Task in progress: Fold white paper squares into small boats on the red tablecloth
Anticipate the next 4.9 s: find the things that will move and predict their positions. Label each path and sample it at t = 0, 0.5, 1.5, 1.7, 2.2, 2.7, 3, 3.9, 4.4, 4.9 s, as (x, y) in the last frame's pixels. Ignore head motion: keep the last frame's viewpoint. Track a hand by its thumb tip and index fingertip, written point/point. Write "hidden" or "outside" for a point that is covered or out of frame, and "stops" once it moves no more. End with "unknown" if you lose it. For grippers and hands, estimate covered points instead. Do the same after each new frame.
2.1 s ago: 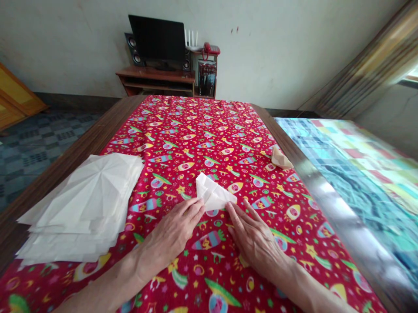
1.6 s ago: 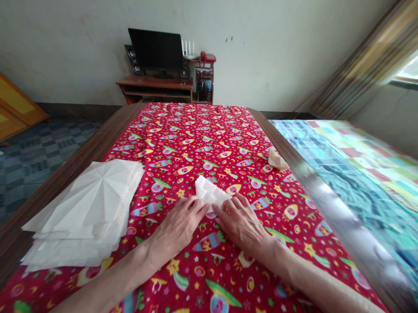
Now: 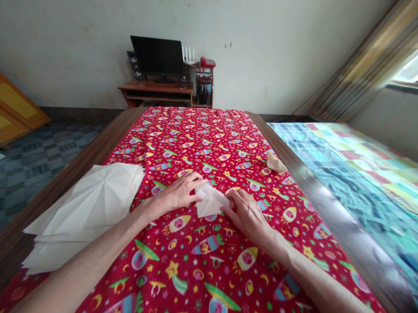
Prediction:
left hand: (201, 197)/(209, 182) (198, 197)/(200, 185) (203, 197)/(199, 196) (201, 196)/(199, 199) (191, 204)/(199, 199) (211, 219)/(217, 200) (213, 220)/(220, 200) (195, 218)/(203, 201) (208, 217)/(215, 200) (187, 220)/(197, 204)
right hand: (225, 207)/(227, 202) (220, 189)/(220, 191) (219, 193)/(219, 193) (222, 192)/(220, 195) (227, 198)/(221, 197) (228, 201)/(221, 198) (240, 201)/(228, 192) (229, 218)/(223, 196) (218, 222)/(209, 202) (228, 215)/(221, 199)

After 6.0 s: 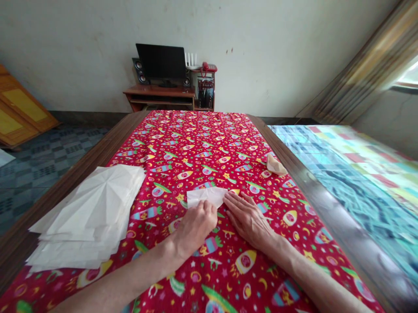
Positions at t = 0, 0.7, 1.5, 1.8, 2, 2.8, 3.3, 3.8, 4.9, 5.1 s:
folded white paper: (207, 197) (213, 193) (208, 207) (210, 203) (209, 198) (206, 193) (205, 190) (205, 192) (205, 193) (207, 196)
left hand: (204, 213)/(211, 213) (205, 205)/(203, 216) (201, 198)/(197, 172) (203, 198)/(197, 173) (202, 198)/(197, 174) (200, 194)/(200, 190) (198, 193)/(196, 191) (197, 194)/(195, 192) (193, 192)/(189, 192) (196, 196)/(194, 192)
right hand: (231, 212)/(221, 197) (215, 186)/(218, 192) (217, 206)/(219, 204) (221, 199)/(227, 203) (221, 194)/(228, 199) (218, 197)/(218, 198) (229, 189)/(217, 184) (222, 195)/(218, 177) (223, 194)/(221, 195) (223, 194)/(225, 198)

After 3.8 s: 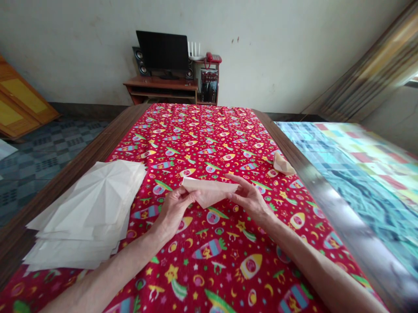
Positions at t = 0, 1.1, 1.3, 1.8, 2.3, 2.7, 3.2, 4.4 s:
folded white paper: (208, 191) (209, 193) (211, 196) (210, 193) (212, 194) (212, 196) (198, 179) (215, 194)
left hand: (200, 194)/(198, 191) (196, 192)/(192, 191) (199, 195)/(196, 191) (198, 192)/(197, 188) (200, 195)/(193, 198) (199, 194)/(195, 196) (192, 185)/(193, 169) (206, 205)/(214, 200)
right hand: (228, 196)/(223, 176) (227, 194)/(226, 194) (227, 194)/(230, 198) (227, 193)/(227, 196) (228, 192)/(230, 197) (229, 191)/(229, 196) (231, 186)/(231, 177) (229, 176)/(224, 177)

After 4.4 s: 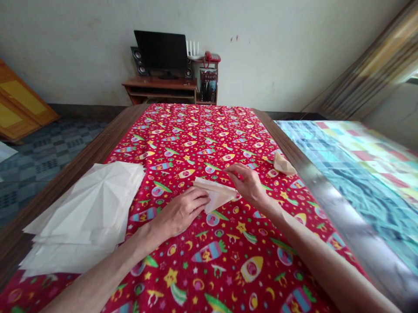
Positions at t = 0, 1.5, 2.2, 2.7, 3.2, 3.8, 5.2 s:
left hand: (205, 207)/(214, 201) (199, 200)/(215, 194) (186, 210)/(210, 202) (198, 208)/(216, 198) (203, 202)/(216, 195) (201, 194)/(204, 172) (199, 208)/(204, 207)
right hand: (229, 177)/(223, 178) (224, 204)/(219, 202) (228, 218)/(220, 202) (226, 209)/(220, 205) (224, 207)/(219, 201) (229, 193)/(234, 203) (234, 207)/(229, 207)

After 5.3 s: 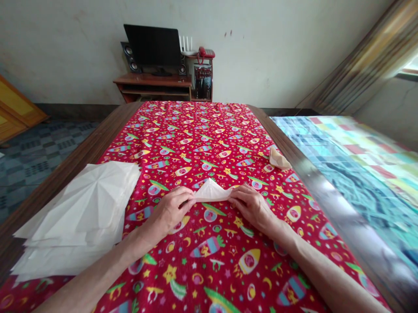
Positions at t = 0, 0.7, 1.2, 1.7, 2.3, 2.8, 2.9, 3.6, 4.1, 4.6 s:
folded white paper: (211, 192) (210, 192) (210, 190) (210, 190) (210, 189) (209, 192) (208, 192) (210, 189) (206, 184) (202, 186)
left hand: (194, 199)/(196, 202) (191, 194)/(189, 200) (207, 211)/(223, 198) (217, 219)/(222, 198) (214, 218)/(219, 197) (191, 218)/(199, 199) (187, 219)/(194, 199) (202, 199)/(207, 190) (202, 189)/(196, 168) (204, 190)/(209, 174)
right hand: (230, 199)/(228, 202) (227, 190)/(233, 199) (227, 190)/(233, 199) (228, 190)/(233, 197) (220, 223)/(215, 197) (227, 219)/(221, 198) (227, 217)/(222, 198) (215, 196)/(218, 194) (217, 190)/(218, 195) (210, 195)/(210, 193)

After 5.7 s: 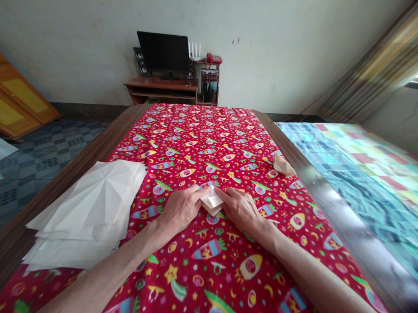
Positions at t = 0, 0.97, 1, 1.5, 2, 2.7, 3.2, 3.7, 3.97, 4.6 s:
left hand: (202, 198)/(211, 188) (200, 203)/(209, 193) (199, 203)/(208, 194) (198, 204)/(201, 206) (206, 215)/(211, 213) (203, 197)/(200, 203) (205, 194)/(200, 198) (210, 217)/(220, 202) (208, 219)/(218, 203) (197, 220)/(205, 203)
right hand: (222, 200)/(216, 194) (226, 203)/(221, 198) (226, 203)/(221, 198) (227, 206)/(221, 203) (224, 209)/(219, 206) (221, 198)/(224, 204) (220, 196)/(224, 201) (220, 196)/(224, 201) (224, 197)/(228, 202) (233, 217)/(216, 205)

